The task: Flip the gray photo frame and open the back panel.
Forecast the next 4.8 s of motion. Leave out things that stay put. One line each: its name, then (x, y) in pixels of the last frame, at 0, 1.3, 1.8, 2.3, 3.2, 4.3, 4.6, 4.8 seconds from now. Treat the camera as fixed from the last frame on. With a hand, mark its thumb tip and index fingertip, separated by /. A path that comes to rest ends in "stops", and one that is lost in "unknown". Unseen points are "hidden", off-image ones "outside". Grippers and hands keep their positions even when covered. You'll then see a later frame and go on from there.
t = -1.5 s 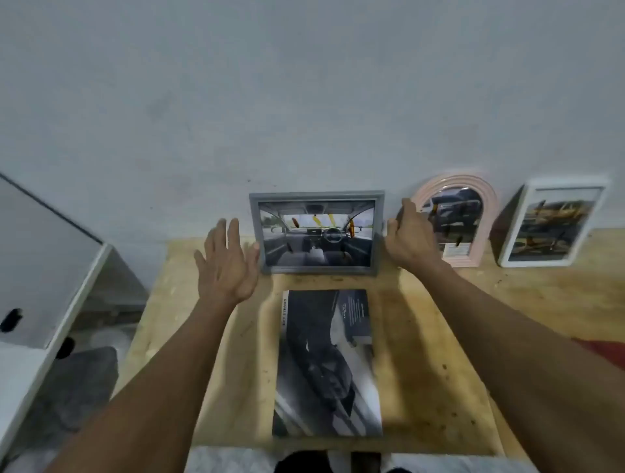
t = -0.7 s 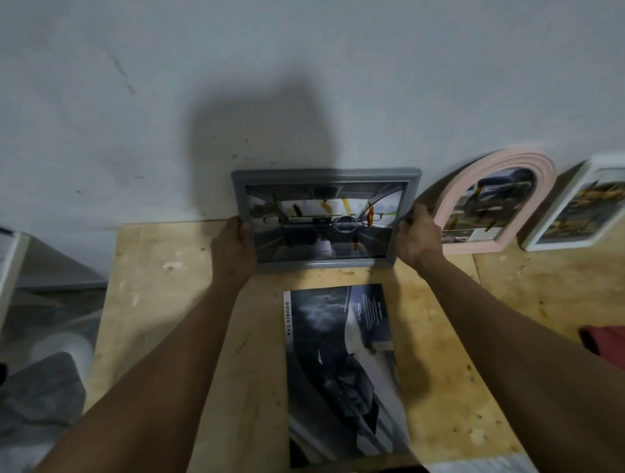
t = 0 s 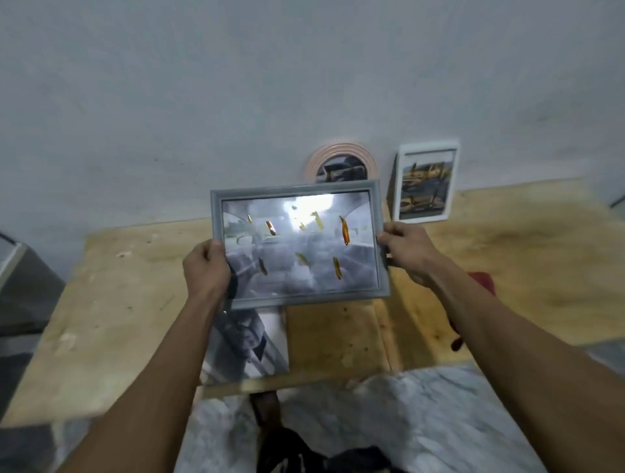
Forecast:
gray photo frame: (301, 244) (370, 302) (369, 310) stops
stained brown back panel: hidden (364, 289) (363, 310) (364, 312) (367, 314) (390, 312) (404, 309) (406, 312)
old picture with car interior and purple car advert: (301, 244) hidden hidden hidden hidden (363, 317) stops
left hand: (215, 241)/(225, 253) (298, 294)/(298, 290) (308, 326)/(304, 313) (338, 333)/(308, 309) (350, 350)/(312, 316) (350, 369)/(307, 307) (350, 370)/(307, 308) (348, 372)/(318, 308)
right hand: (379, 233)/(371, 235) (452, 294)/(442, 281) (441, 308)/(435, 297) (426, 304)/(423, 305) (418, 307)/(425, 309) (447, 303)/(457, 301) (464, 295)/(475, 299) (468, 305)/(476, 297)

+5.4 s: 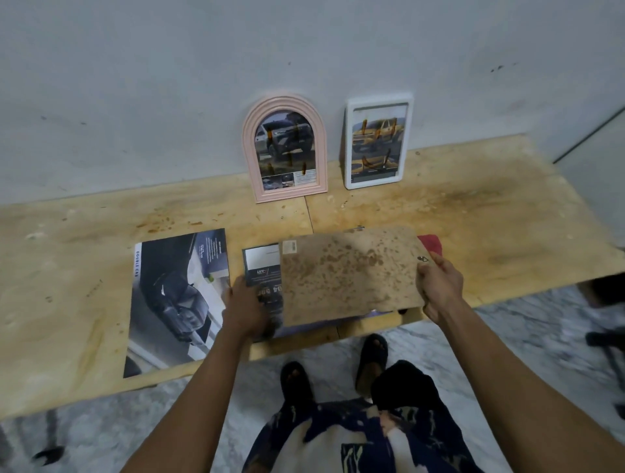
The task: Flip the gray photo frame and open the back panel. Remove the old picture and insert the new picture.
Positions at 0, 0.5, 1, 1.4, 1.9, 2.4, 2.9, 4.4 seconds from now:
stained brown back panel: (352, 274) (370, 252) (397, 238) (399, 237) (407, 234) (418, 218) stops
old picture with car interior and purple car advert: (269, 285) (269, 285) (269, 285) (269, 285) (269, 285) (269, 285) (315, 278) (305, 264)
left hand: (270, 306)/(264, 289) (343, 261)/(326, 244) (402, 232)/(371, 225) (399, 233)/(392, 226) (399, 230)/(380, 224) (308, 278)/(295, 276) (285, 300)/(264, 287) (259, 232)/(258, 219)
right hand: (423, 268)/(427, 255) (450, 235)/(458, 228) (486, 215)/(486, 213) (485, 214)/(481, 214) (470, 214)/(473, 204) (387, 244)/(389, 248) (358, 279)/(356, 272) (327, 251)/(317, 232)

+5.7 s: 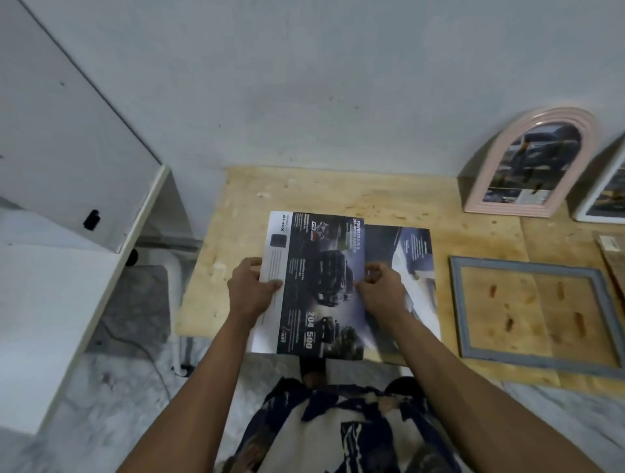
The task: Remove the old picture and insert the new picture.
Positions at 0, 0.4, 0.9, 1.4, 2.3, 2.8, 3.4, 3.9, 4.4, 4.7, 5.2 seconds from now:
old picture with car interior and purple car advert: (311, 284) (288, 280) (290, 277) (288, 274) stops
new picture of dark Hilux pickup: (398, 283) (398, 283) (398, 283) (398, 283) (387, 289) (415, 279) (491, 303) (510, 324) (505, 316) (496, 315) (494, 313)
left hand: (281, 281)/(264, 263) (258, 276)/(246, 259) (259, 278)/(252, 266) (275, 266)/(263, 257) (355, 282)/(350, 280) (389, 273)/(372, 277) (464, 339)/(431, 316) (484, 341)/(458, 313) (503, 325)/(471, 307) (499, 320)/(465, 300) (498, 338)/(478, 307)
right hand: (358, 282)/(362, 270) (331, 277)/(329, 270) (326, 278)/(330, 269) (354, 275)/(358, 267) (429, 278)/(433, 275) (475, 268)/(469, 267) (545, 359)/(552, 344) outside outside outside/(624, 328) (623, 342)/(617, 323)

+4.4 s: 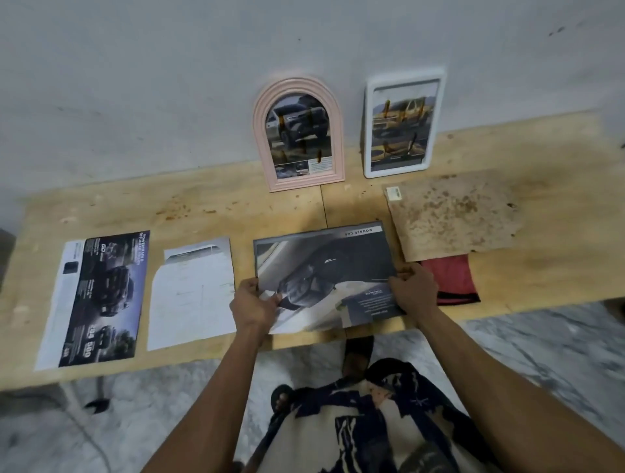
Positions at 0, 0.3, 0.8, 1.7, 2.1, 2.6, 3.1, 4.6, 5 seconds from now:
stained brown back panel: (452, 215) (452, 215) (452, 215) (452, 215) (452, 215) (443, 219) (440, 221) (364, 267) (374, 266)
new picture of dark Hilux pickup: (324, 277) (323, 277) (324, 276) (327, 273) (318, 277) (279, 283) stops
left hand: (282, 294)/(260, 284) (284, 290)/(260, 277) (285, 306)/(271, 282) (289, 315)/(269, 284) (327, 268)/(304, 253) (428, 228)/(410, 222) (428, 216)/(414, 221) (269, 290)/(257, 283) (268, 294)/(258, 287)
right hand: (393, 280)/(398, 272) (392, 271)/(395, 266) (387, 280)/(387, 263) (376, 298)/(368, 266) (404, 255)/(404, 243) (511, 218)/(513, 202) (514, 205)/(520, 199) (406, 242)/(420, 234) (414, 235)/(431, 231)

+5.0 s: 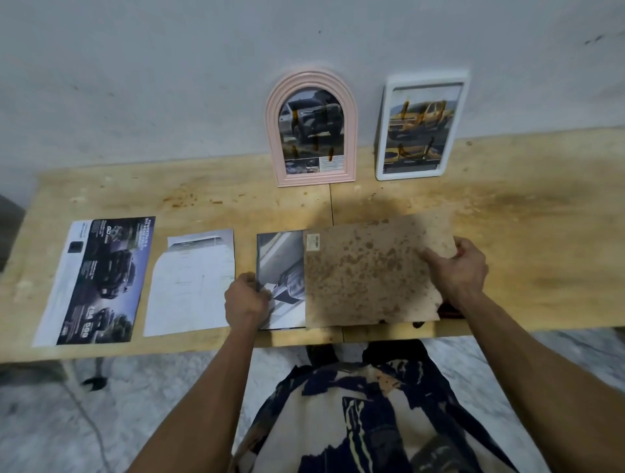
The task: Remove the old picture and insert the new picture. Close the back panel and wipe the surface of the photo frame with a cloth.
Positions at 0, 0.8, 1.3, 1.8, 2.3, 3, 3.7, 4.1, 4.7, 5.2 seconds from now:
gray photo frame: (327, 276) (328, 277) (327, 276) (327, 276) (327, 276) (327, 276) (327, 276) (327, 275) (331, 232) (319, 233)
stained brown back panel: (378, 271) (347, 273) (327, 275) (327, 277) (326, 275) (327, 275) (326, 275) (327, 275) (334, 226) hidden
new picture of dark Hilux pickup: (283, 276) (283, 276) hidden hidden hidden hidden hidden hidden hidden (319, 230)
left hand: (268, 290)/(258, 282) (265, 291)/(264, 290) (261, 280)/(263, 291) (314, 286)/(292, 247) (322, 292)/(298, 249) (310, 317)/(295, 252) (302, 306)/(272, 267) (298, 300)/(261, 297) (256, 220)/(256, 241) (222, 183)/(230, 207)
right hand: (423, 244)/(441, 241) (390, 248)/(410, 246) (369, 257)/(393, 253) (342, 262)/(365, 224) (340, 274)/(356, 239) (356, 308)/(357, 261) (359, 307)/(354, 281) (380, 288)/(396, 259) (405, 213)/(403, 217) (420, 168)/(410, 204)

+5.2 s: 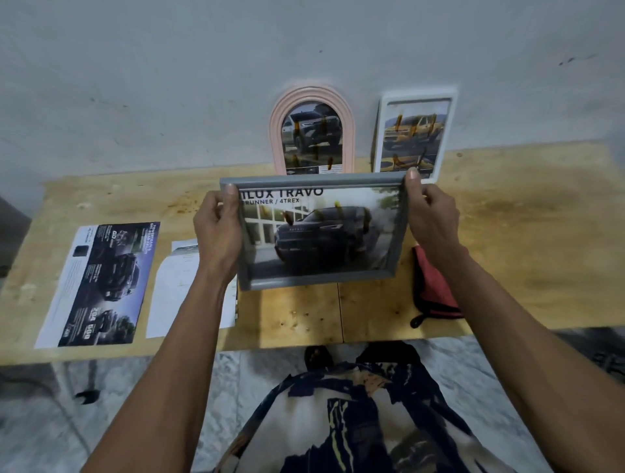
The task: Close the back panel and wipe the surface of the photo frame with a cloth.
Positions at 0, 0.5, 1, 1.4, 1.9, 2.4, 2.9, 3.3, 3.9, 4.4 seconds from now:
gray photo frame: (320, 232) (316, 263) (324, 271) (328, 269) (328, 268) (330, 267) (330, 267) (327, 268) (331, 268) (333, 268)
new picture of dark Hilux pickup: (320, 232) (316, 263) (324, 271) (328, 269) stops
red cloth with black trim: (436, 286) (436, 286) (436, 286) (436, 286) (436, 286) (441, 276) (429, 254) (383, 237) (365, 241) (329, 239)
left hand: (231, 185)/(238, 207) (243, 226)/(241, 240) (261, 289)/(263, 272) (270, 291)/(276, 276) (274, 286)/(266, 274) (275, 285)/(271, 277) (273, 275)/(266, 269) (273, 262)/(261, 253) (271, 267)/(259, 257) (270, 268)/(259, 256)
right hand: (414, 171)/(405, 205) (395, 242)/(392, 237) (395, 260)/(394, 255) (390, 265)/(392, 261) (402, 264)/(405, 256) (418, 269)/(444, 257) (437, 240)/(436, 248) (388, 233)/(395, 225) (359, 244)/(365, 233) (324, 242)/(330, 233)

